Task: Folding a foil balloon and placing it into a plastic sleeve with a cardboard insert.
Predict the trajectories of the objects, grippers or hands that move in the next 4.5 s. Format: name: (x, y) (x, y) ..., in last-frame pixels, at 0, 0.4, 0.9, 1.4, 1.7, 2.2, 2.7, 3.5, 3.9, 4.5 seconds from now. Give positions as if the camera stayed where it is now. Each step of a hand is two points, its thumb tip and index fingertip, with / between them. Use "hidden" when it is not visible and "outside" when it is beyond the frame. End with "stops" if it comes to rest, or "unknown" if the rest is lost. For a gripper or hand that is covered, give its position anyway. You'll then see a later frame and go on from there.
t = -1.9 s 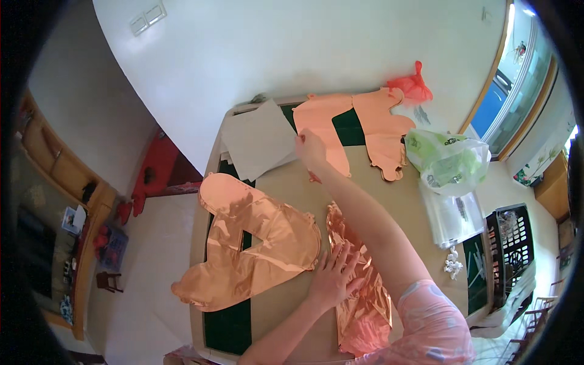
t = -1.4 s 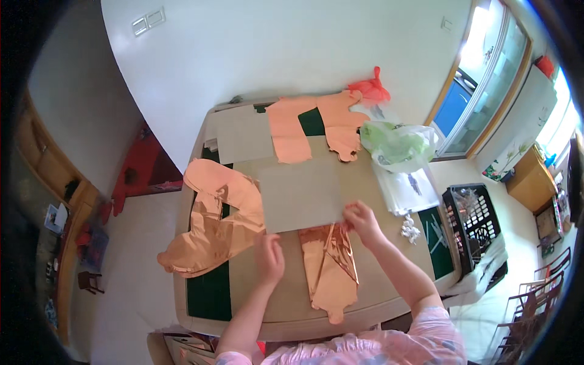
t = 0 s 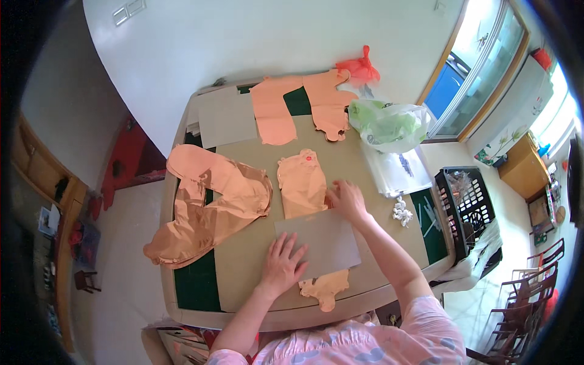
rose-gold foil balloon: (304, 194) (303, 194) (320, 251) (318, 253) (317, 254) (320, 250) (321, 251) (315, 250) stops
grey cardboard insert: (318, 244) (317, 242) (348, 248) (311, 236) stops
left hand: (304, 264)/(305, 247) (306, 264)/(304, 246) (302, 267)/(297, 245) (293, 251)/(288, 228) (283, 224)/(279, 211) (303, 242)/(297, 222) (303, 243)/(297, 224) (282, 242)/(279, 225) (284, 242)/(284, 227) (284, 241)/(285, 226)
right hand: (329, 193)/(337, 185) (321, 182)/(326, 181) (338, 214)/(330, 207) (314, 228)/(310, 212) (313, 228)/(308, 211) (338, 217)/(340, 210) (340, 230)/(345, 224) (297, 225)/(291, 212) (304, 247)/(301, 233) (333, 227)/(340, 225)

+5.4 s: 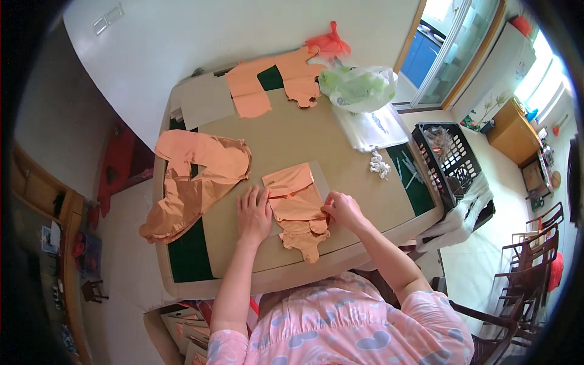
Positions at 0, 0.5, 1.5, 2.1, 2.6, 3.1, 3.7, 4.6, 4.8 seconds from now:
rose-gold foil balloon: (297, 208) (300, 206) (303, 200) (299, 199) (295, 197) (300, 198) (299, 196) (301, 204) (302, 203)
left hand: (267, 205)/(266, 189) (271, 194)/(266, 178) (294, 187)/(283, 167) (286, 198)/(278, 181) (307, 250)/(305, 234) (286, 183)/(276, 167) (283, 186)/(268, 169) (293, 181)/(281, 164) (290, 187)/(274, 168)
right hand: (324, 207)/(330, 205) (327, 213)/(333, 214) (323, 177)/(330, 176) (325, 180)/(332, 177) (319, 176)/(326, 173) (319, 178)/(325, 176) (321, 176)/(326, 175) (296, 175)/(293, 162) (298, 174)/(295, 161)

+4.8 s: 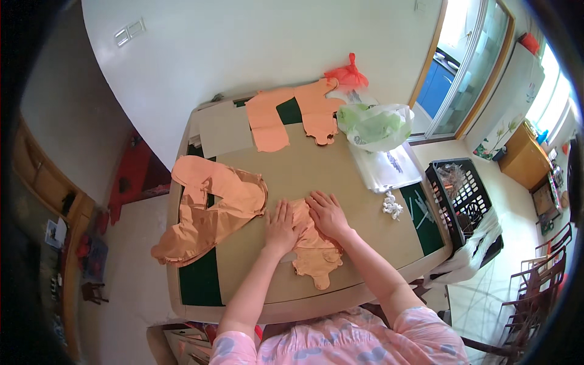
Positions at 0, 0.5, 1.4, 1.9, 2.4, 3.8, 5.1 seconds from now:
rose-gold foil balloon: (313, 239) (313, 236) (312, 234) (309, 236) (308, 237) (307, 209) (306, 210)
grey cardboard insert: (310, 229) (310, 224) (310, 226) (309, 227) (373, 247) (320, 258) (314, 262)
left hand: (302, 223)/(288, 204) (298, 223)/(283, 203) (297, 222)/(282, 201) (296, 224)/(282, 202) (291, 222)/(280, 201) (308, 239)/(309, 226) (294, 223)/(291, 222)
right hand: (311, 211)/(308, 198) (334, 263)/(329, 250) (334, 238)/(341, 231) (338, 226)/(343, 223) (408, 247)/(409, 247) (323, 254)/(320, 238) (319, 263)/(315, 247)

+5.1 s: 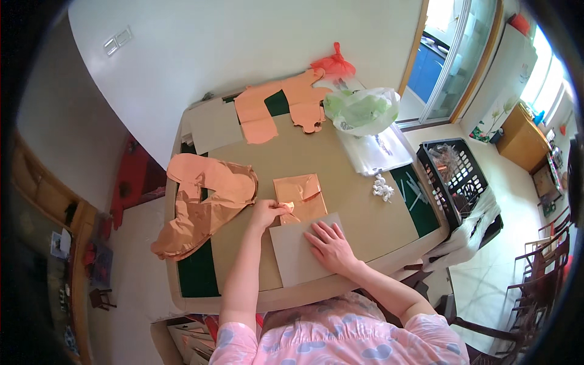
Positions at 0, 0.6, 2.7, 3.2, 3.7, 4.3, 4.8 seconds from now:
rose-gold foil balloon: (299, 198) (300, 199) (307, 247) (309, 249) (312, 235) stops
left hand: (287, 211)/(285, 210) (280, 219)/(282, 215) (296, 258)/(285, 236) (301, 248)/(293, 228) (301, 248)/(293, 227) stops

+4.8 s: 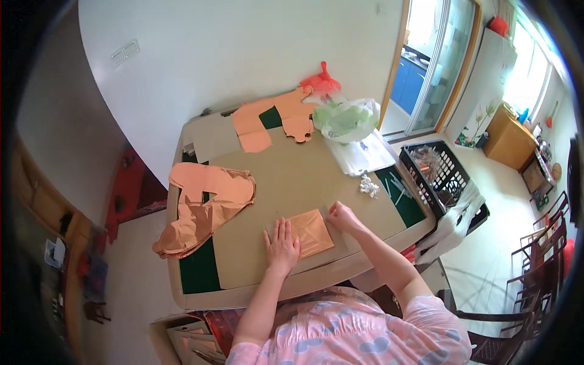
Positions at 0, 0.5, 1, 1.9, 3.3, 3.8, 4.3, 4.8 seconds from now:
grey cardboard insert: (308, 237) (366, 175) (304, 229) (302, 228) (304, 229) (304, 228) (307, 226) (309, 224)
clear plastic sleeve with printed text: hidden hidden hidden hidden (359, 153) (285, 174) (268, 163) (268, 163)
right hand: (327, 215)/(332, 212) (398, 168)/(400, 165) (328, 209)/(326, 200) (306, 230)/(300, 214) (362, 156)/(363, 157) (310, 191)/(306, 190) (320, 191)/(323, 190) (324, 211)/(326, 207)

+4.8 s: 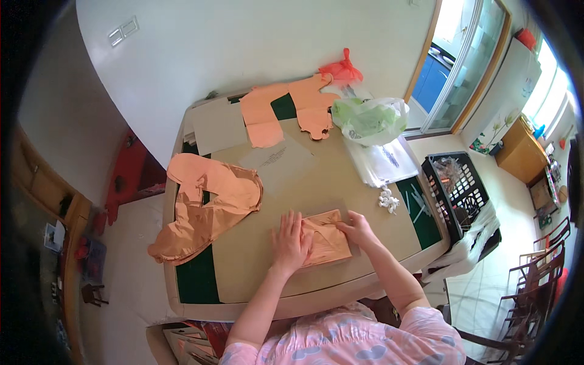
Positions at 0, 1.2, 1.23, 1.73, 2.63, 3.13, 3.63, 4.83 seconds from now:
rose-gold foil balloon: (322, 238) (351, 259) (348, 258) (320, 262) (319, 256) (312, 248) (315, 226) (310, 215)
grey cardboard insert: (318, 237) (351, 258) (347, 257) (320, 261) (317, 258) (310, 248) (308, 225) (304, 217)
clear plastic sleeve with printed text: (277, 164) (300, 215) (302, 214) (310, 218) (303, 219) (303, 219) (311, 203) (305, 227)
left hand: (312, 234)/(298, 213) (305, 230)/(304, 227) (305, 229)/(304, 226) (310, 237)/(308, 234) (291, 252)/(294, 244) (271, 241)/(273, 231) (297, 235)/(303, 225) (309, 242)/(317, 239)
right hand: (336, 224)/(338, 218) (371, 244)/(373, 235) (366, 244)/(370, 233) (333, 247)/(348, 219) (349, 261)/(355, 228) (336, 268)/(319, 254) (329, 252)/(317, 238) (320, 243)/(320, 239)

